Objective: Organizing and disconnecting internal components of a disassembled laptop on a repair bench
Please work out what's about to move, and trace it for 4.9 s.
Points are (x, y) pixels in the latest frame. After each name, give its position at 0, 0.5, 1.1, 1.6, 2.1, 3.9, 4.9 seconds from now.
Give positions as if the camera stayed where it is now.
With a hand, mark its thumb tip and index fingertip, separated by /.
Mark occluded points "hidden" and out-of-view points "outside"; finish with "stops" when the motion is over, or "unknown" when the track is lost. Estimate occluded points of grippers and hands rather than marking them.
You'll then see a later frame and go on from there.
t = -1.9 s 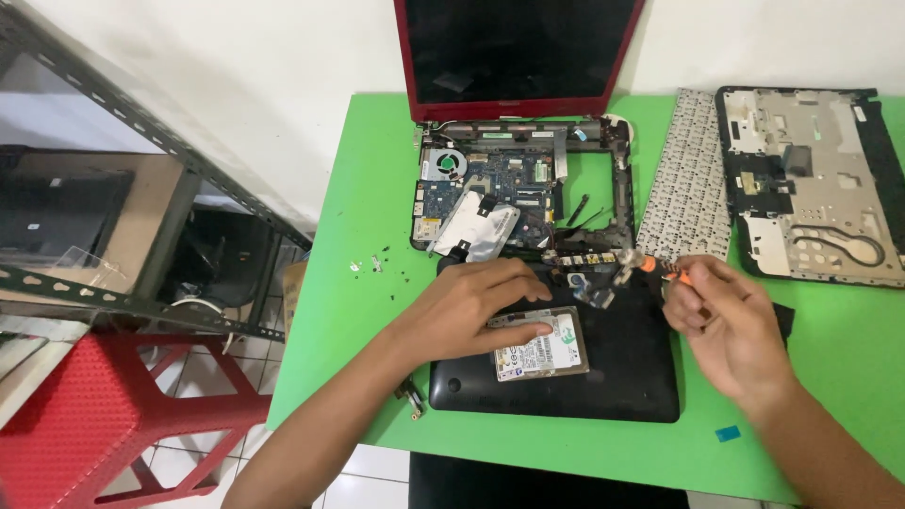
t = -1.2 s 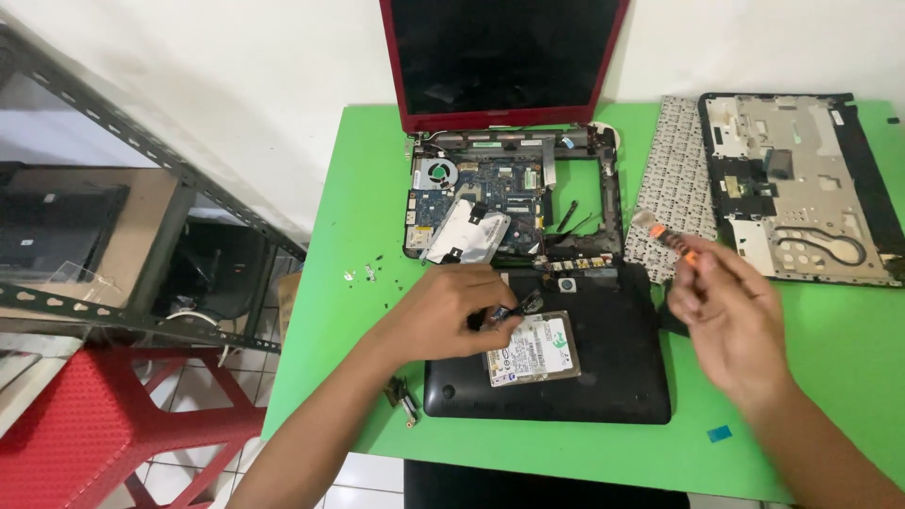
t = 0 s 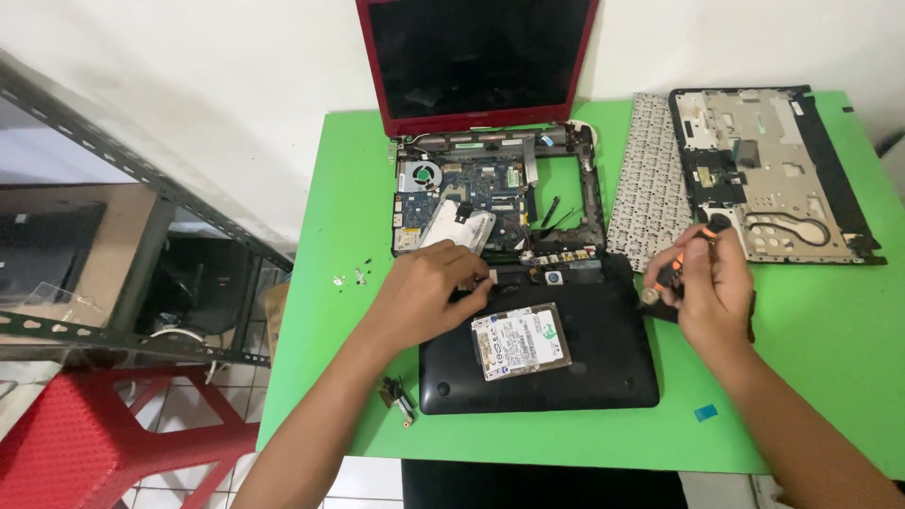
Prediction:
orange and black screwdriver: (682, 259) (642, 253) (642, 252) (739, 207) (689, 221) (676, 250) (676, 250)
small USB port circuit board with ribbon cable: (563, 257) (563, 257) (542, 247) (526, 262) (496, 245) (491, 273) (482, 331)
left hand: (488, 283)/(481, 278) (458, 260)/(457, 256) (497, 279)/(493, 243) (524, 274)/(516, 275) (486, 257)/(498, 268) (476, 261)/(489, 248) (465, 335)/(472, 316)
right hand: (694, 242)/(683, 254) (653, 252)/(647, 241) (662, 248)/(654, 236) (732, 223)/(738, 211) (667, 247)/(665, 233) (657, 298)/(659, 305) (635, 354)/(645, 361)

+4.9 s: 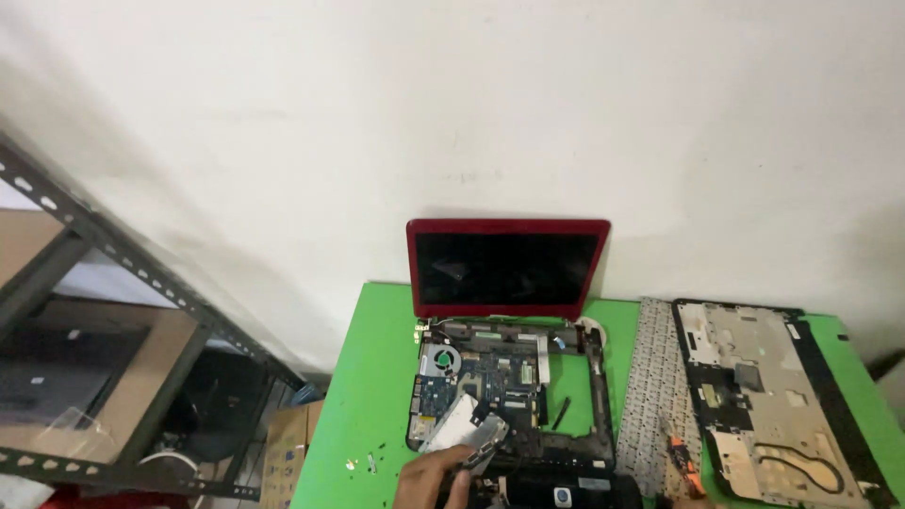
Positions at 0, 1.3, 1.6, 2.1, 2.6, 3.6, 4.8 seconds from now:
small USB port circuit board with ribbon cable: (482, 452) (504, 417) (494, 415) (512, 407) (527, 424) (526, 395) (514, 408)
black cloth-like sheet: hidden (676, 435) (534, 433) (551, 427) (588, 423) (583, 427) (538, 457)
left hand: (466, 456)/(474, 437) (499, 422)/(514, 410) (507, 424)/(522, 405) (495, 424)/(517, 397) (496, 429)/(519, 415) (502, 434)/(509, 400) (504, 432)/(505, 408)
right hand: (631, 498)/(643, 508) (682, 430)/(686, 410) (539, 428)/(540, 400) (544, 407)/(549, 396) (591, 378)/(592, 371) (586, 400)/(568, 387) (527, 416)/(520, 413)

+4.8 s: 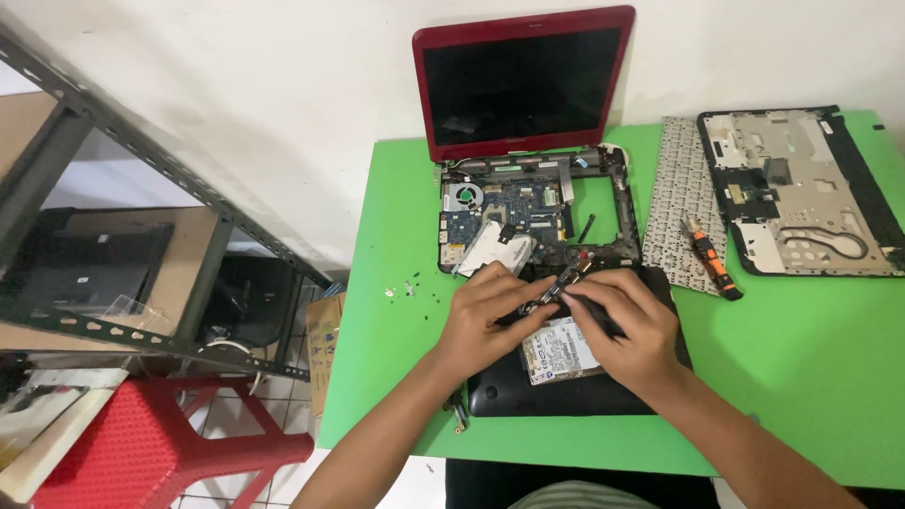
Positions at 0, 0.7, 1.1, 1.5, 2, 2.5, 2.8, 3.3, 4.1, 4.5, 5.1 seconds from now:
small USB port circuit board with ribbon cable: (561, 281) (566, 282) (567, 282) (567, 282) (558, 273) (568, 273) (574, 274) (561, 271) (579, 273) (577, 286) (580, 292)
black cloth-like sheet: (602, 317) (601, 317) (602, 317) (603, 318) (600, 317) (594, 315) (584, 314) (627, 307) (627, 293) stops
left hand: (552, 306)/(553, 281) (553, 303)/(556, 282) (554, 305)/(558, 284) (554, 303)/(557, 283) (555, 300)/(555, 269) (557, 304)/(561, 272) (554, 304)/(561, 277) (546, 295)/(546, 274) (551, 295)/(563, 278) (553, 302)/(565, 287) (559, 306)/(571, 294)
right hand: (576, 287)/(569, 285) (573, 290)/(568, 288) (574, 295)/(570, 292) (575, 295)/(571, 290) (572, 295)/(570, 290) (568, 294)/(566, 290) (565, 295)/(561, 290) (594, 287)/(602, 281) (594, 269)/(631, 236) (593, 277)/(600, 258) (594, 284)/(599, 267)

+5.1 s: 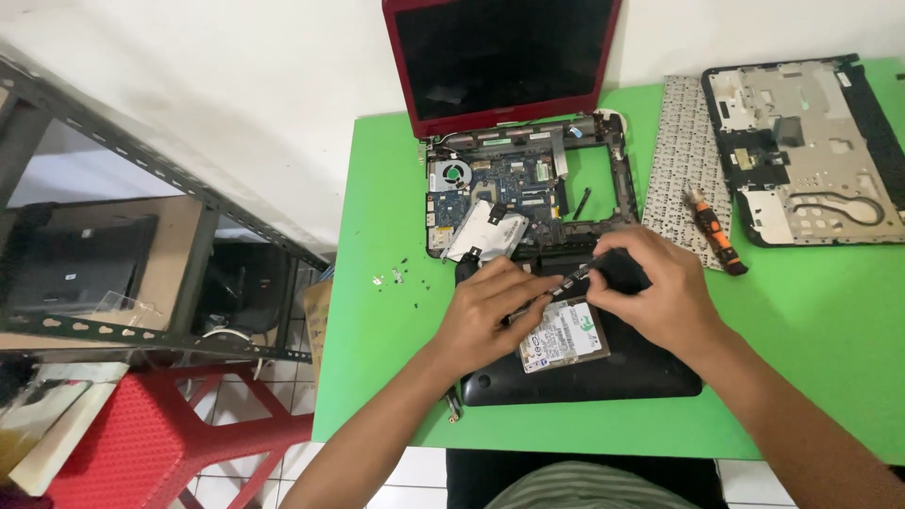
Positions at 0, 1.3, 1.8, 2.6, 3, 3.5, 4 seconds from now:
small USB port circuit board with ribbon cable: (573, 279) (576, 254) (588, 262) (584, 255) (575, 253) (584, 234) (589, 234)
black cloth-like sheet: (621, 271) (643, 256) (631, 269) (636, 257) (638, 250) (650, 254) (651, 238)
left hand: (550, 295)/(562, 283) (585, 257)/(579, 243) (578, 262)/(574, 256) (575, 254)/(571, 251) (576, 257)/(569, 247) (564, 248)/(565, 221) (568, 256)/(569, 241)
right hand: (589, 267)/(594, 250) (620, 253)/(609, 236) (604, 263)/(597, 249) (606, 252)/(601, 240) (609, 242)/(602, 232) (629, 231)/(621, 221) (626, 220)/(628, 194)

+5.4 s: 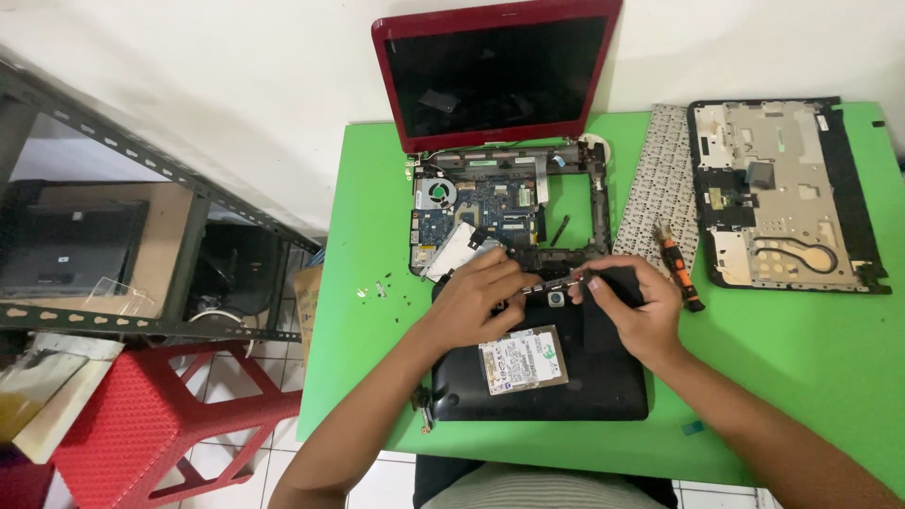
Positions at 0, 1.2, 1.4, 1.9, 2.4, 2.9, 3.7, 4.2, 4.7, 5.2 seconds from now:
black cloth-like sheet: (621, 288) (617, 287) (620, 286) (612, 287) (612, 288) (570, 323) (613, 293) (602, 305) (607, 293) (618, 309)
left hand: (528, 293)/(539, 286) (530, 277)/(539, 264) (531, 277)/(538, 263) (539, 280)/(540, 264) (529, 287)/(537, 281) (538, 299)/(539, 301) (533, 299)/(536, 296) (531, 299)/(538, 296) (530, 294)/(540, 292) (533, 295)/(538, 275)
right hand: (585, 275)/(584, 263) (583, 274)/(579, 266) (587, 272)/(583, 266) (581, 282)/(586, 265) (592, 267)/(592, 257) (550, 303)/(544, 298) (583, 265)/(584, 261) (569, 283)/(568, 280) (582, 267)/(579, 267) (586, 284)/(585, 283)

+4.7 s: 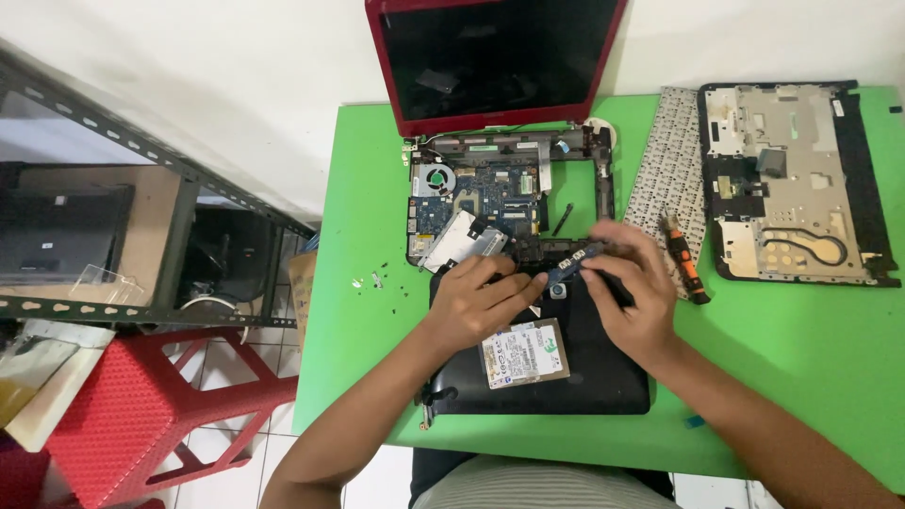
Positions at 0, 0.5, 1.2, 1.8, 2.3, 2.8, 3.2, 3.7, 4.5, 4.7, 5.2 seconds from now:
small USB port circuit board with ribbon cable: (568, 263) (569, 280) (560, 285) (557, 275) (558, 275) stops
black cloth-like sheet: (614, 288) (624, 305) (625, 308) (607, 294) (588, 313) (588, 310) (624, 298) (596, 287) (592, 299) (591, 302) (602, 287)
left hand: (534, 290)/(544, 287) (536, 291)/(541, 269) (517, 282)/(534, 264) (542, 300)/(538, 292) (543, 302)/(540, 294) (544, 302)/(543, 291) (536, 286)/(534, 280) (539, 287)/(540, 285) stops
right hand: (588, 261)/(585, 261) (591, 278)/(591, 278) (594, 280)/(594, 277) (570, 277)/(564, 276) (559, 283)/(557, 284) (562, 283)/(559, 285) (596, 273)/(593, 269) (570, 275)/(576, 257) (568, 277)/(561, 274) (567, 280)/(561, 276) (578, 265)/(572, 264)

